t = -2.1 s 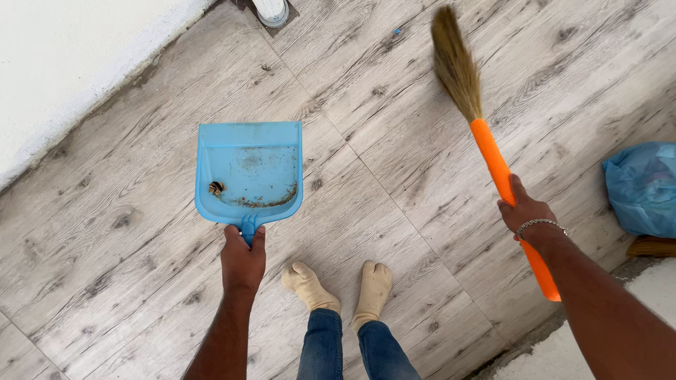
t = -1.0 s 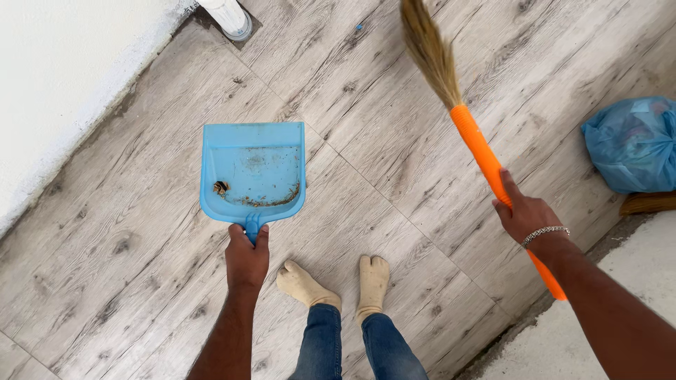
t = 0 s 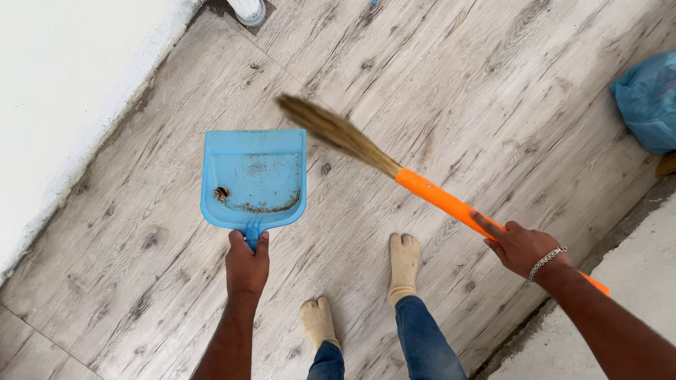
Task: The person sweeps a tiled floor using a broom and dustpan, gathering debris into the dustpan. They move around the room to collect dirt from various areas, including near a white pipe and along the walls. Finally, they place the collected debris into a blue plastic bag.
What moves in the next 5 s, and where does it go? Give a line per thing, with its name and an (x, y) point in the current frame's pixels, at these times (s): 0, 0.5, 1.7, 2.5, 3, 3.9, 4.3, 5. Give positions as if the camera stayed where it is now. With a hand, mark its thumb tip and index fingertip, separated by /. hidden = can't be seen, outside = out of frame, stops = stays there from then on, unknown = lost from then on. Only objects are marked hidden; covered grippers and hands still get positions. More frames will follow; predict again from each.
blue plastic dustpan: (255, 182) (249, 163) (321, 24) outside (369, 32) (455, 90) (470, 83) (487, 24)
grass broom with orange handle: (428, 191) (483, 155) (372, 192) (398, 86) (404, 126) (442, 160) (454, 253) (549, 216)
left hand: (266, 234)/(250, 239) (243, 220)/(224, 220) (274, 55)/(260, 42) (275, 8)/outside (318, 55)/(309, 39) (403, 110)/(394, 92) (420, 101)/(408, 85) (438, 38)/(427, 24)
right hand: (491, 242)/(480, 211) (480, 217)/(496, 188) (295, 196)/(326, 217) (322, 105)/(366, 124) (336, 137)/(377, 151) (384, 188)/(421, 192) (406, 225)/(426, 259) (488, 211)/(525, 232)

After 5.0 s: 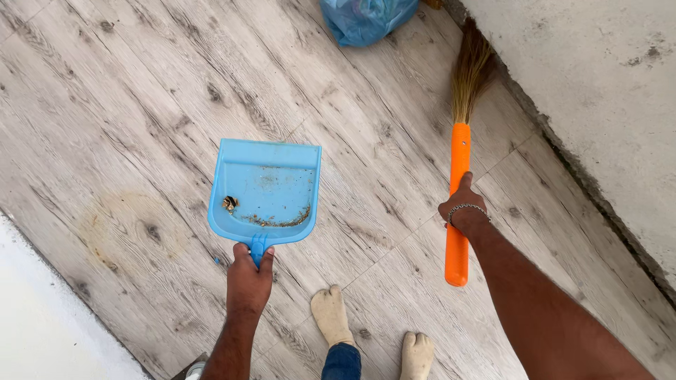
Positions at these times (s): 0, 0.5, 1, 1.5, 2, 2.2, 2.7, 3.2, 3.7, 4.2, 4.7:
blue plastic dustpan: (264, 193) (243, 214) (282, 219) (327, 190) (325, 208) (288, 193) (331, 195) (299, 186) (284, 203) (287, 243) (210, 247)
grass broom with orange handle: (461, 149) (311, 210) (464, 224) (424, 216) (439, 220) (352, 201) (497, 299) (382, 193) (413, 182) (472, 228) (291, 204)
left hand: (271, 251)/(254, 251) (258, 270)/(238, 272) (292, 276)/(272, 277) (324, 250)/(303, 246) (316, 260)/(297, 255) (276, 248)/(256, 241) (313, 249)/(295, 241) (292, 243)/(270, 238) (292, 261)/(272, 263) (295, 301)/(273, 299) (219, 308)/(201, 308)
right hand: (442, 209)/(471, 172) (344, 282)/(350, 234) (431, 275)/(466, 253) (404, 276)/(435, 251) (408, 277)/(442, 252) (348, 262)/(369, 222) (451, 316)/(490, 317) (386, 261)/(402, 218) (409, 249)/(427, 207) (446, 300)/(478, 264) (303, 275)/(319, 225)

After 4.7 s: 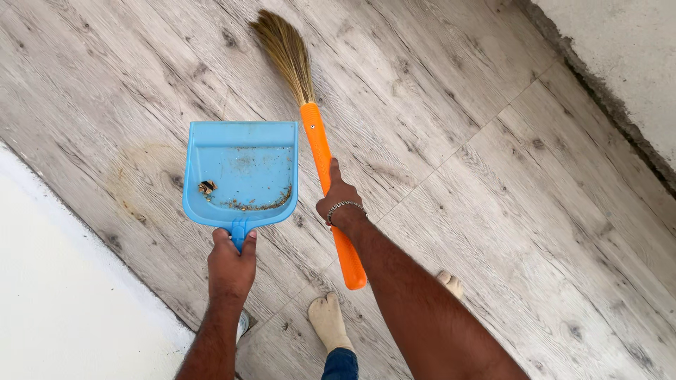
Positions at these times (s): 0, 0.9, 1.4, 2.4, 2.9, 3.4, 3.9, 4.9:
blue plastic dustpan: (241, 176) (210, 199) (208, 205) (204, 307) (217, 313) (235, 277) (285, 291) (379, 284)
grass broom with orange handle: (316, 136) (349, 157) (285, 168) (358, 240) (284, 207) (358, 165) (303, 133) (317, 141)
left hand: (254, 234)/(236, 237) (226, 258)/(210, 260) (226, 263)/(210, 266) (242, 352)/(224, 363) (255, 352)/(242, 362) (277, 308)/(269, 322) (339, 287)/(344, 304) (428, 250)/(440, 262)
right hand: (332, 207)/(344, 159) (323, 229)/(358, 195) (292, 237)/(314, 194) (355, 310)/(377, 268) (311, 262)/(314, 217) (361, 221)/(377, 180) (368, 134)/(340, 109) (370, 107)/(334, 103)

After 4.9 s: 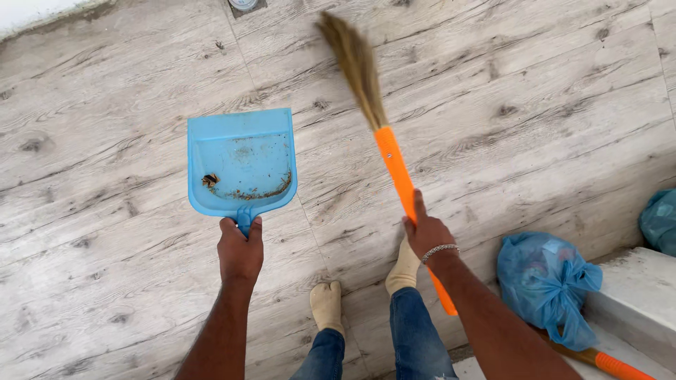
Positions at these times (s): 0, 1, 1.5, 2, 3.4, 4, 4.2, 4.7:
blue plastic dustpan: (242, 164) (279, 93) (280, 72) (270, 50) (295, 53) (236, 84) (206, 112) (148, 157)
grass broom with orange handle: (393, 159) (380, 111) (436, 57) (464, 23) outside (377, 106) (368, 126) (224, 172)
left hand: (258, 220)/(242, 228) (302, 147)/(282, 156) (303, 123)/(287, 135) (295, 97)/(278, 110) (326, 95)/(311, 110) (270, 130)/(258, 144) (244, 156)/(232, 170) (180, 201)/(170, 214)
right hand: (404, 218)/(421, 187) (419, 154)/(420, 125) (439, 117)/(458, 96) (451, 74)/(471, 58) (469, 25)/outside (415, 156)/(424, 144) (401, 175)/(413, 176) (227, 185)/(247, 187)

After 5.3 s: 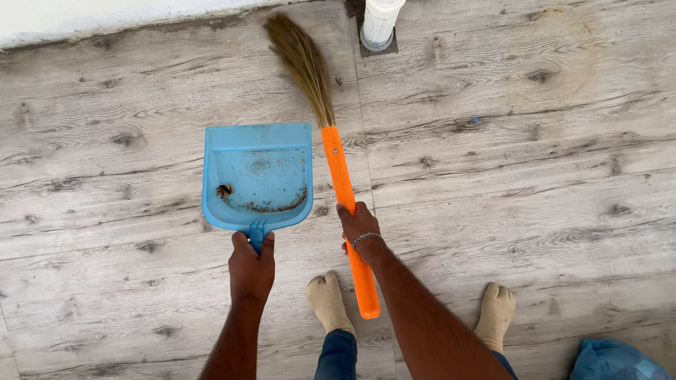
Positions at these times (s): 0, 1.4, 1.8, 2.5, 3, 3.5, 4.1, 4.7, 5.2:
blue plastic dustpan: (258, 179) (301, 185) (329, 174) (243, 180) (267, 189) (367, 162) (417, 134) (421, 111) (437, 95)
grass broom with orange handle: (337, 159) (495, 205) (422, 202) (313, 180) (412, 198) (498, 135) (470, 137) (593, 126) (586, 121)
left hand: (273, 238)/(257, 244) (312, 241)/(294, 246) (345, 233)/(326, 238) (265, 238)/(248, 246) (284, 244)/(266, 251) (382, 220)/(361, 225) (433, 192)/(410, 198) (435, 165)/(414, 173) (451, 151)/(426, 157)
right hand: (342, 213)/(350, 224) (483, 251)/(490, 263) (432, 265)/(438, 265) (322, 233)/(339, 231) (413, 247)/(422, 255) (513, 191)/(526, 191) (493, 189)/(504, 187) (582, 185)/(592, 194) (595, 169)/(607, 173)

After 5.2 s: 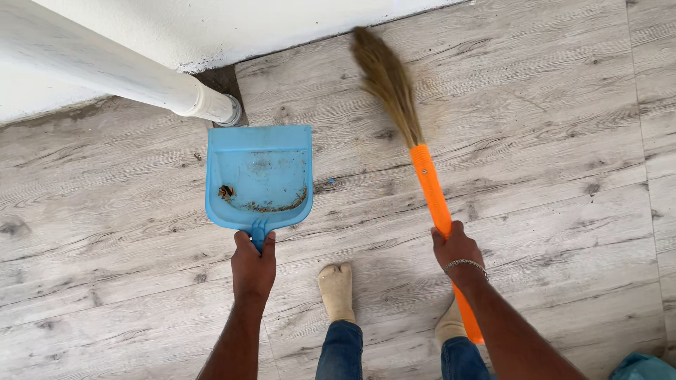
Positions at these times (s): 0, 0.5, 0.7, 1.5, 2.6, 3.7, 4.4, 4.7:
blue plastic dustpan: (259, 179) (261, 187) (260, 192) (301, 192) (275, 245) (319, 215) (344, 245) (366, 249)
grass broom with orange handle: (427, 177) (358, 197) (339, 164) (386, 193) (375, 193) (513, 239) (409, 289) (594, 311)
left hand: (273, 233)/(254, 239) (284, 240)/(268, 248) (284, 246)/(266, 253) (324, 245)/(305, 251) (297, 296)/(282, 304) (324, 271)/(304, 271) (340, 300)/(319, 296) (360, 303)/(340, 298)
right hand: (432, 227)/(450, 227) (388, 255)/(402, 246) (364, 208)/(381, 203) (426, 243)/(439, 233) (401, 240)/(417, 234) (516, 289)/(529, 297) (431, 353)/(431, 321) (573, 356)/(599, 337)

